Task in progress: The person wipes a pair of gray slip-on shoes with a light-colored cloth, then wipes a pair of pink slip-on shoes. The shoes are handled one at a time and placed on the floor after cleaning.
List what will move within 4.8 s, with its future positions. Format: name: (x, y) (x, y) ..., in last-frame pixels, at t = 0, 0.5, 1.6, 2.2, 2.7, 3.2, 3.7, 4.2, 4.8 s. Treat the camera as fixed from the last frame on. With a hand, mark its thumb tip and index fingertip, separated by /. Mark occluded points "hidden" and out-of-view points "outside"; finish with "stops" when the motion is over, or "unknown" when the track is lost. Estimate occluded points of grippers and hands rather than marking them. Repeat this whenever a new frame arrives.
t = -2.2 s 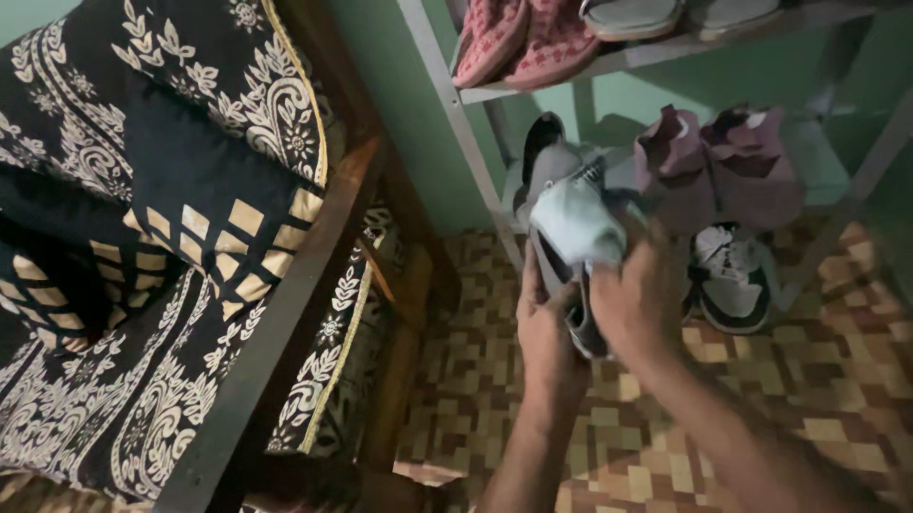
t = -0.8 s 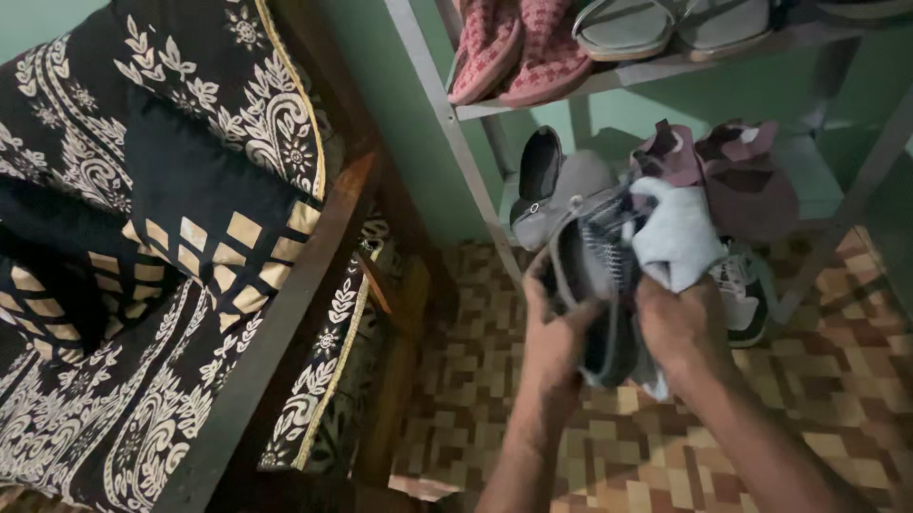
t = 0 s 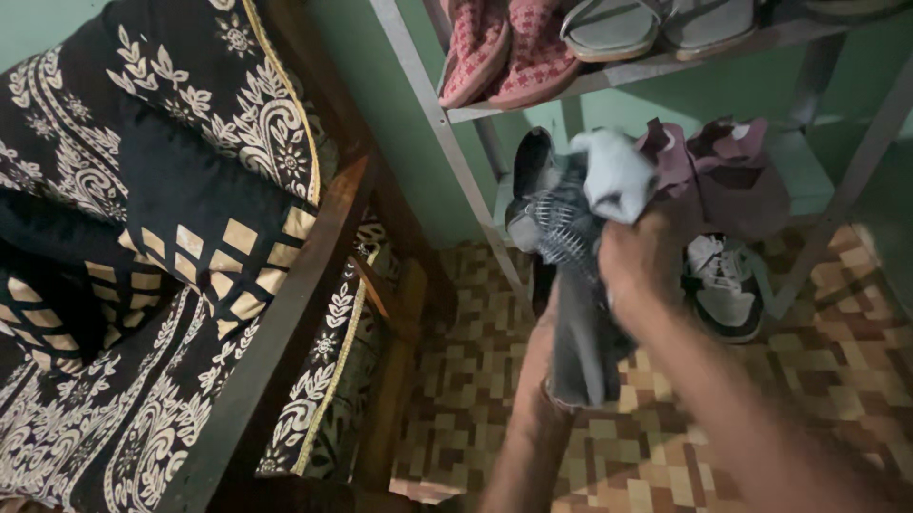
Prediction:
gray slip-on shoe with buckle: (582, 306) (589, 300) (554, 325) (562, 314) (556, 308) (572, 329) (577, 321) (550, 281) (545, 279)
light blue cloth with striped patch: (596, 197) (611, 187) (549, 239) (561, 230) (618, 243) (619, 157) (625, 198) (592, 261) (598, 251)
left hand: (567, 293)/(583, 264) (567, 281)/(575, 246) (502, 236)/(555, 253) (520, 231)/(552, 236) (501, 223)/(504, 226) (594, 277)/(542, 254) (572, 274)/(545, 248) (524, 218)/(511, 209) (509, 215)/(511, 203)
right hand: (611, 210)/(610, 193) (593, 196)/(621, 176) (537, 278)/(564, 232) (584, 272)/(597, 264) (647, 251)/(653, 240) (611, 136)/(619, 118) (631, 190)/(636, 176) (587, 282)/(609, 293) (607, 276)/(621, 299)

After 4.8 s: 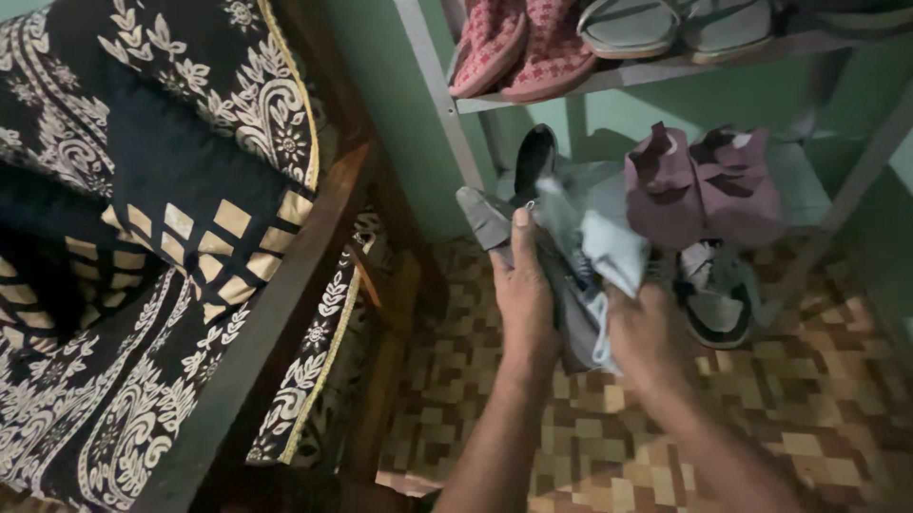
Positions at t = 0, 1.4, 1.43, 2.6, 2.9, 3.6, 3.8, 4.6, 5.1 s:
gray slip-on shoe with buckle: (549, 282) (605, 310) (602, 310) (585, 312) (585, 306) (577, 303) (596, 289) (588, 294) (598, 295)
light blue cloth with striped patch: (602, 256) (589, 176) (590, 175) (596, 247) (575, 263) (566, 267) (591, 253) (604, 252) (625, 252)
left hand: (518, 215)/(518, 203) (582, 248)/(610, 248) (579, 247)/(608, 246) (567, 269)/(539, 238) (565, 259)/(566, 248) (552, 254)/(561, 245) (568, 251)/(604, 248) (542, 262)/(574, 249) (569, 263)/(574, 246)
right hand: (611, 282)/(622, 305) (633, 215)/(616, 171) (631, 222)/(615, 180) (597, 286)/(614, 269) (591, 294)/(602, 233) (592, 303)/(581, 280) (605, 287)/(595, 267) (602, 306)/(581, 265) (604, 300)/(592, 260)

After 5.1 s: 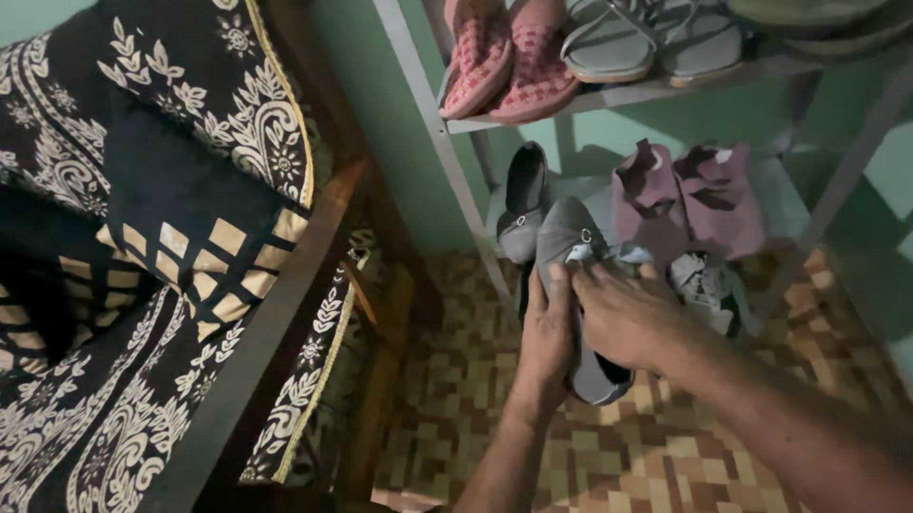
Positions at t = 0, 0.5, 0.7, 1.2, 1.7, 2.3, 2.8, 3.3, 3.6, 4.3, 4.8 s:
gray slip-on shoe with buckle: (582, 299) (558, 277) (539, 261) (543, 251) (558, 249) (560, 240) (560, 245) (560, 257) (563, 247) (566, 245) (571, 253)
light blue cloth with striped patch: (606, 256) (589, 243) (555, 279) (558, 287) (585, 323) (571, 347) (600, 261) (625, 249) (609, 267) (584, 237) (547, 173)
left hand: (552, 269)/(558, 253) (516, 265)/(546, 252) (494, 259)/(542, 264) (497, 247)/(544, 251) (514, 248)/(554, 256) (514, 247)/(556, 262) (520, 247)/(563, 251) (527, 253)/(568, 250) (521, 247)/(562, 251) (548, 238)/(557, 220) (582, 277)/(562, 230)
right hand: (589, 304)/(576, 266) (573, 278)/(558, 240) (569, 323)/(540, 293) (560, 316)/(548, 300) (571, 332)/(539, 317) (570, 327)/(547, 302) (578, 309)/(557, 254) (559, 266)/(557, 223) (588, 301)/(558, 263) (596, 250)/(565, 217) (591, 199)/(540, 173)

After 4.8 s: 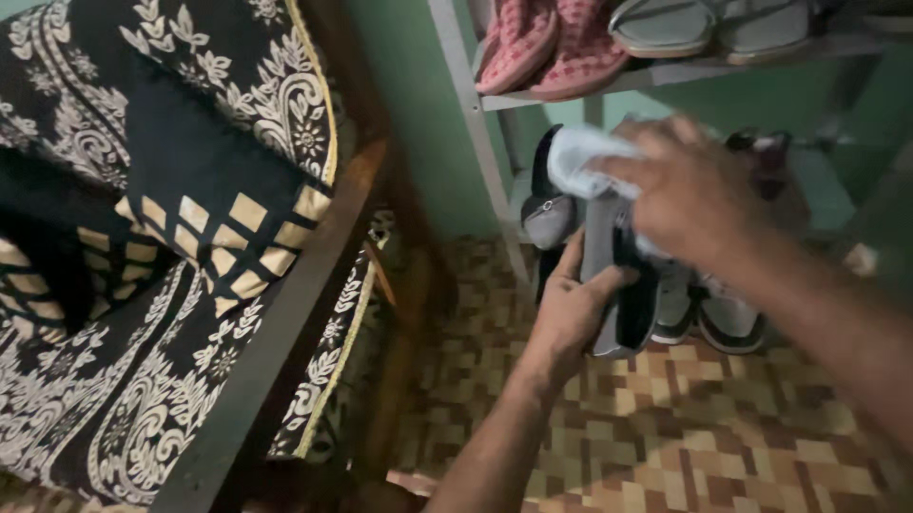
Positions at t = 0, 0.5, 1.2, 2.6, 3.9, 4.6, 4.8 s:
gray slip-on shoe with buckle: (613, 249) (576, 220) (568, 227) (582, 241) (653, 236) (657, 233) (689, 244)
light blue cloth with striped patch: (596, 164) (628, 211) (630, 299) (649, 305) (699, 340) (705, 321) (711, 314)
left hand: (625, 274)/(603, 226) (568, 246)/(585, 236) (573, 240)/(577, 234) (586, 262)/(580, 250) (653, 263)/(637, 245) (653, 266)/(651, 259) (675, 284)/(679, 267)
right hand: (642, 193)/(589, 164) (634, 207)/(627, 181) (641, 265)/(620, 267) (641, 244)/(658, 254) (687, 288)/(707, 279) (738, 264)/(729, 265) (759, 236)/(744, 242)

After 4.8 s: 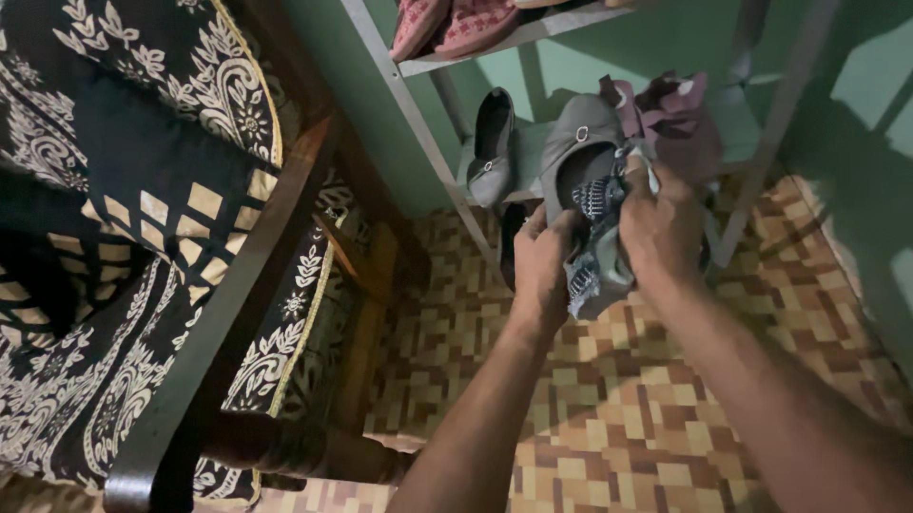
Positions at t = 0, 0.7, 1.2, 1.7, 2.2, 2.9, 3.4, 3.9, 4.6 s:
gray slip-on shoe with buckle: (582, 178) (558, 254) (563, 297) (571, 316) (578, 329) (575, 335) (558, 345) (543, 352) (542, 363)
light blue cloth with striped patch: (602, 239) (614, 333) (615, 372) (615, 388) (620, 394) (612, 397) (609, 394) (592, 379) (558, 292)
left hand: (571, 217)/(578, 201) (545, 261)/(549, 256) (563, 321)/(559, 317) (570, 336)/(551, 330) (570, 342)/(557, 337) (564, 354)/(562, 336) (553, 367)/(548, 351) (529, 372)/(527, 351) (535, 273)/(533, 259)
right hand: (629, 160)/(627, 169) (575, 265)/(612, 284) (591, 317)/(602, 302) (594, 335)/(603, 329) (597, 341)/(610, 337) (588, 346)/(607, 345) (586, 348)/(594, 346) (572, 349)/(576, 340) (545, 270)/(553, 257)

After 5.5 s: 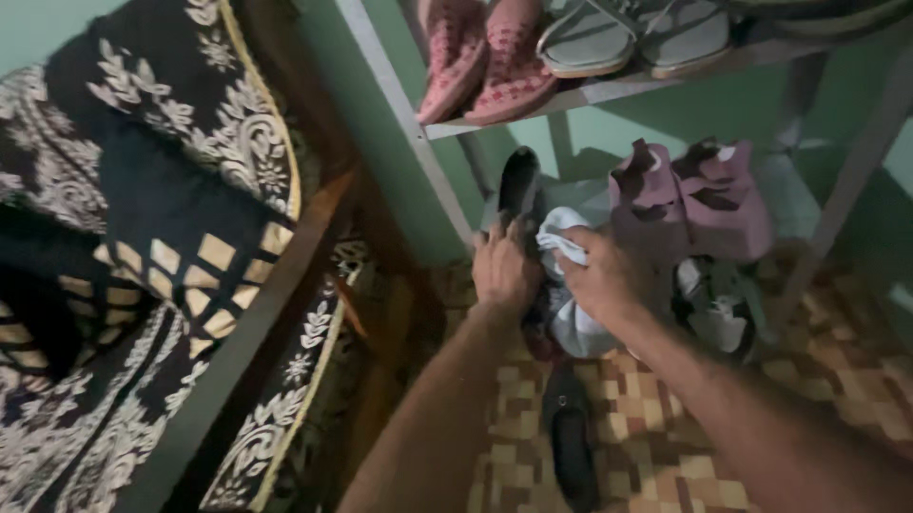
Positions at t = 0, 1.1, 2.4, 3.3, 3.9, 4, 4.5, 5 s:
gray slip-on shoe with buckle: (514, 202) (520, 241) (575, 308) (549, 328) (582, 314) (584, 310) (562, 297) (553, 308)
light blue cloth with striped patch: (571, 282) (591, 251) (586, 236) (572, 255) (586, 213) (579, 198) (571, 210) (569, 221)
left hand: (530, 244)/(527, 219) (566, 249)/(548, 246) (535, 258)/(562, 251) (471, 276)/(552, 255) (496, 267)/(584, 251) (490, 266)/(582, 240) (562, 286)/(567, 278) (591, 324)/(593, 300)
right hand: (554, 253)/(558, 235) (572, 255)/(572, 224) (595, 251)/(572, 198) (570, 311)/(530, 275) (595, 265)/(559, 212) (602, 249)/(569, 194) (609, 265)/(559, 216) (597, 262)/(550, 231)

